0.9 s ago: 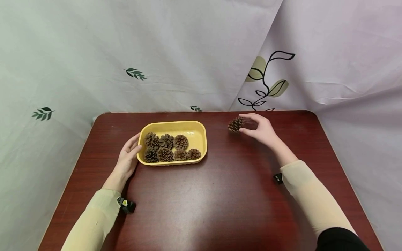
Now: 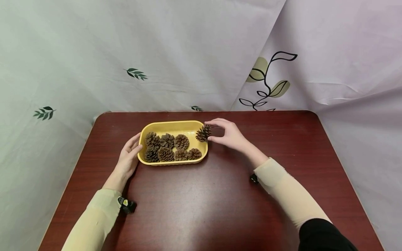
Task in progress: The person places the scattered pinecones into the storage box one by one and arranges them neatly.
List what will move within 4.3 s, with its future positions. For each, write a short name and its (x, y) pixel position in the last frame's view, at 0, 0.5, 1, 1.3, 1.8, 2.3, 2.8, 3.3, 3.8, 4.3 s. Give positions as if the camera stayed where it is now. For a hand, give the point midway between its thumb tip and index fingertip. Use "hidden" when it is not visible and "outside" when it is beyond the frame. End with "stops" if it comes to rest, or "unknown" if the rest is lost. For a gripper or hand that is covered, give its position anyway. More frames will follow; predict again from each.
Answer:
brown pinecone: (203, 134) (197, 137) stops
right hand: (204, 131) (197, 134) (193, 136) (192, 138) (191, 138) (191, 138) (191, 140) (190, 139) (191, 136) unknown

